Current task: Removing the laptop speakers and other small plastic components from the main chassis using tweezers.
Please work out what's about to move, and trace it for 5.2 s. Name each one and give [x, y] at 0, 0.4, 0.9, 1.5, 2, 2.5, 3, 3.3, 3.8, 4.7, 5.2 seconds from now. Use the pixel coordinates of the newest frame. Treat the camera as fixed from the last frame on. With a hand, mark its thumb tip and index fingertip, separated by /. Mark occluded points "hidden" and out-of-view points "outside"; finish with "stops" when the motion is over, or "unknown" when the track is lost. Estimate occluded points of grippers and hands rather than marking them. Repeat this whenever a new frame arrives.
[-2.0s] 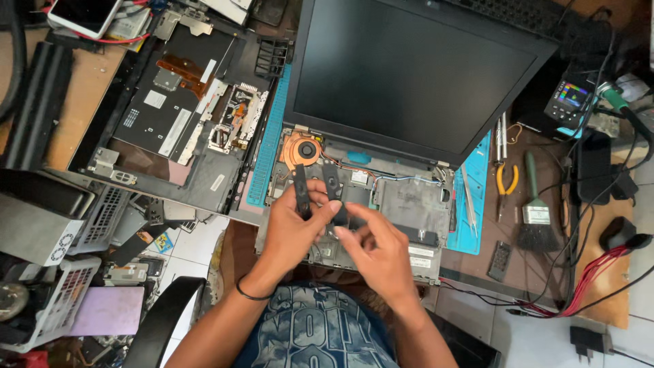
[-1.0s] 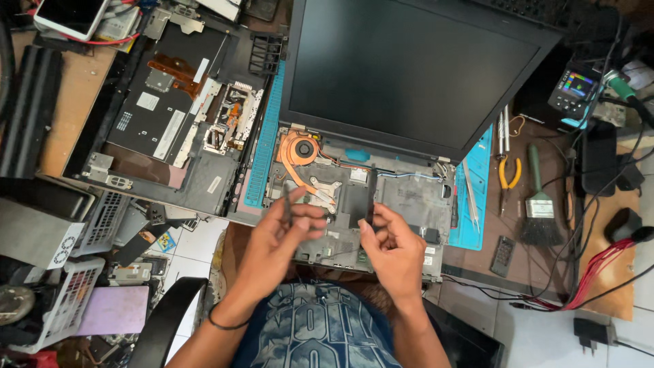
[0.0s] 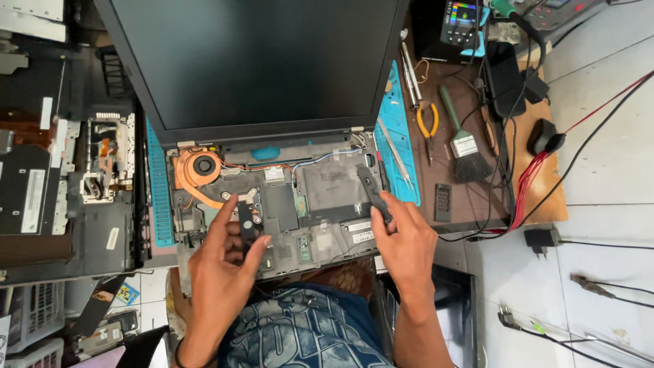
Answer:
black laptop speaker: [246, 225] [229, 226] [234, 216] [236, 218] [237, 217] [236, 216] [237, 217] [238, 216] [237, 216] [310, 211] [317, 204]
black laptop speaker: [373, 194] [361, 208] [378, 183] [380, 177] [377, 171] [377, 171] [377, 172] [379, 176] [379, 177] [322, 199] [288, 212]
left hand: [268, 248]/[232, 204] [248, 252]/[207, 205] [248, 248]/[213, 203] [248, 250]/[214, 205] [249, 249]/[216, 204] [248, 249]/[215, 205] [250, 248]/[216, 204] [250, 249]/[218, 204] [248, 249]/[216, 205] [317, 240]/[321, 214] [291, 227]/[306, 223]
right hand: [377, 216]/[382, 201] [362, 228]/[368, 213] [379, 198]/[386, 189] [379, 195]/[386, 180] [371, 197]/[376, 181] [375, 202]/[376, 183] [376, 200]/[379, 184] [379, 205]/[381, 195] [375, 198]/[380, 188] [336, 235]/[335, 222] [314, 246]/[319, 232]

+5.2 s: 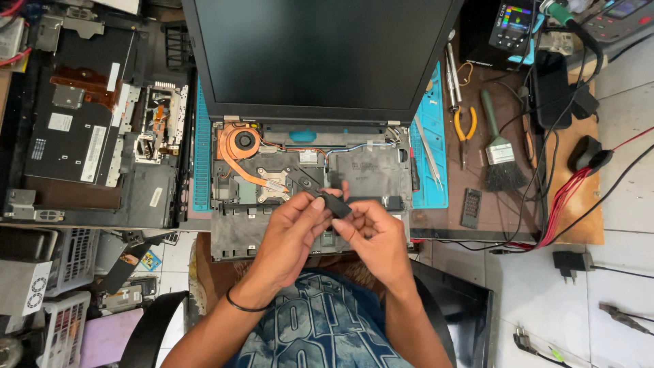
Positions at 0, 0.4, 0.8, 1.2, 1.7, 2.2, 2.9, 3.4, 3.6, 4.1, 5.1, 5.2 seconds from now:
black laptop speaker: [347, 190] [351, 186] [393, 168] [411, 165] [415, 167] [413, 171] [411, 171] [411, 171] [411, 171] [411, 175] [411, 169] [411, 169]
black laptop speaker: [319, 193] [267, 187] [225, 182] [236, 184] [244, 185] stops
left hand: [322, 205]/[336, 204] [268, 202]/[286, 188] [237, 206]/[228, 179] [249, 209]/[234, 176] [253, 211]/[234, 178] [251, 213]/[229, 181] [251, 210]/[235, 178] stops
right hand: [339, 229]/[345, 217] [360, 219]/[367, 204] [396, 197]/[406, 184] [414, 192]/[417, 183] [408, 190]/[409, 186] [410, 197]/[416, 183] [411, 194]/[412, 180] [410, 196]/[417, 183] [408, 199]/[426, 182] [406, 210]/[421, 194] [409, 199]/[417, 183] [410, 197]/[415, 183]

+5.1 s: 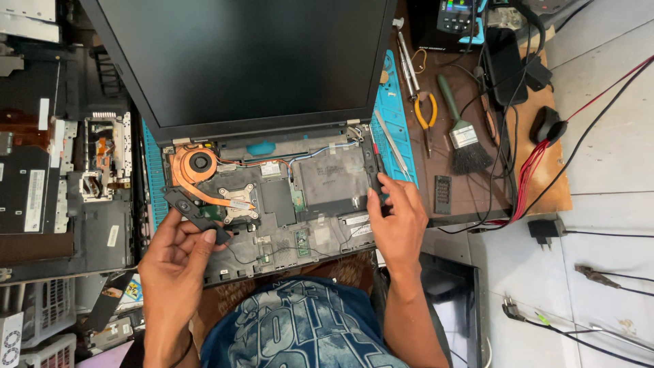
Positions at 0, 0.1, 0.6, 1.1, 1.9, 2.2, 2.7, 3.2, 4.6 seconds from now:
black laptop speaker: [372, 169] [372, 168] [372, 170] [372, 173] [373, 173] [368, 177] [340, 192] [363, 188] hidden
black laptop speaker: [196, 215] [196, 216] [196, 215] [197, 216] [198, 215] [206, 219] [262, 216] [248, 217] [278, 203]
left hand: [211, 241]/[187, 210] [211, 240]/[192, 208] [212, 240]/[195, 208] [213, 239]/[193, 207] [211, 241]/[189, 207] [219, 247]/[194, 214] [251, 243]/[256, 214] [239, 246]/[237, 216] [272, 240]/[274, 226]
right hand: [375, 198]/[380, 182] [375, 196]/[378, 182] [374, 195]/[375, 180] [379, 201]/[379, 188] [375, 203]/[381, 189] [378, 202]/[383, 194] [370, 204]/[368, 192] [387, 190]/[398, 178] [322, 200]/[318, 190]

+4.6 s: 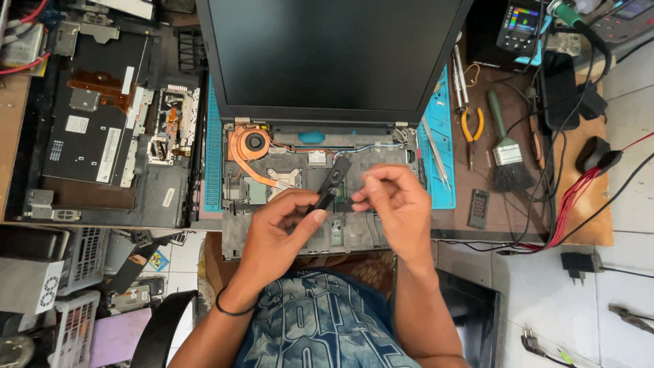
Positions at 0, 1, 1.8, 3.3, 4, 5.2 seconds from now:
black laptop speaker: hidden [232, 204] [225, 195] [270, 170] [256, 193] [256, 197]
black laptop speaker: [331, 185] [471, 164] [442, 176] [423, 177] [416, 172] [415, 171]
left hand: [321, 218]/[323, 206] [225, 220]/[229, 198] [226, 204]/[196, 167] [245, 162]/[239, 143] [231, 185]/[220, 166] [231, 189]/[219, 171]
right hand: [374, 188]/[369, 179] [475, 184]/[469, 161] [449, 193]/[449, 179] [421, 193]/[432, 184] [412, 187]/[417, 175] [409, 187]/[412, 171]

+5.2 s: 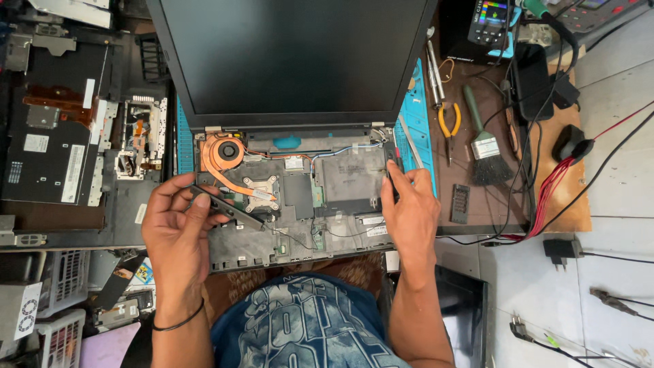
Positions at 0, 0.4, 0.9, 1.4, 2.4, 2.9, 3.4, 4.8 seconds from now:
black laptop speaker: [229, 209] [213, 209] [227, 196] [236, 188] [250, 190] [207, 217] [185, 206] [184, 194]
left hand: [202, 202]/[188, 184] [187, 204]/[171, 185] [199, 192]/[183, 169] [210, 189]/[194, 166] [226, 196]/[209, 180] [195, 201]/[189, 176] [178, 193]/[169, 154] [178, 159]/[176, 147]
right hand: [386, 188]/[389, 171] [390, 192]/[389, 173] [291, 271]/[283, 249] [342, 226]/[322, 215] [334, 197]/[332, 195] [280, 263]/[271, 233] [196, 260]/[190, 248] [211, 235]/[205, 224]

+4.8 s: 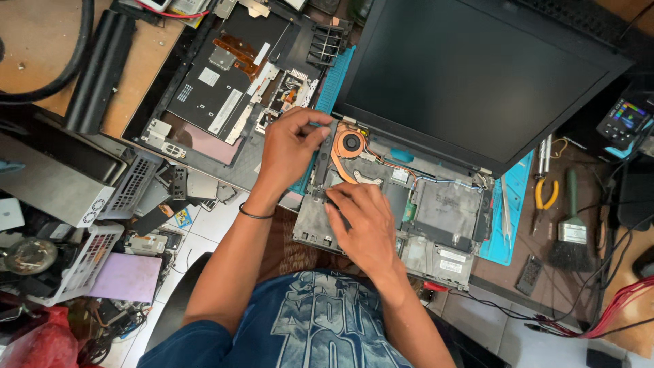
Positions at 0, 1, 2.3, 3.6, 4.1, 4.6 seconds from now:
left hand: [325, 136]/[331, 126] [328, 138]/[336, 130] [315, 159]/[327, 148] [322, 159]/[325, 141] stops
right hand: [330, 210]/[329, 198] [335, 205]/[335, 203] [340, 208]/[321, 188] [348, 186]/[333, 157] [344, 179]/[331, 147] [346, 176]/[332, 147]

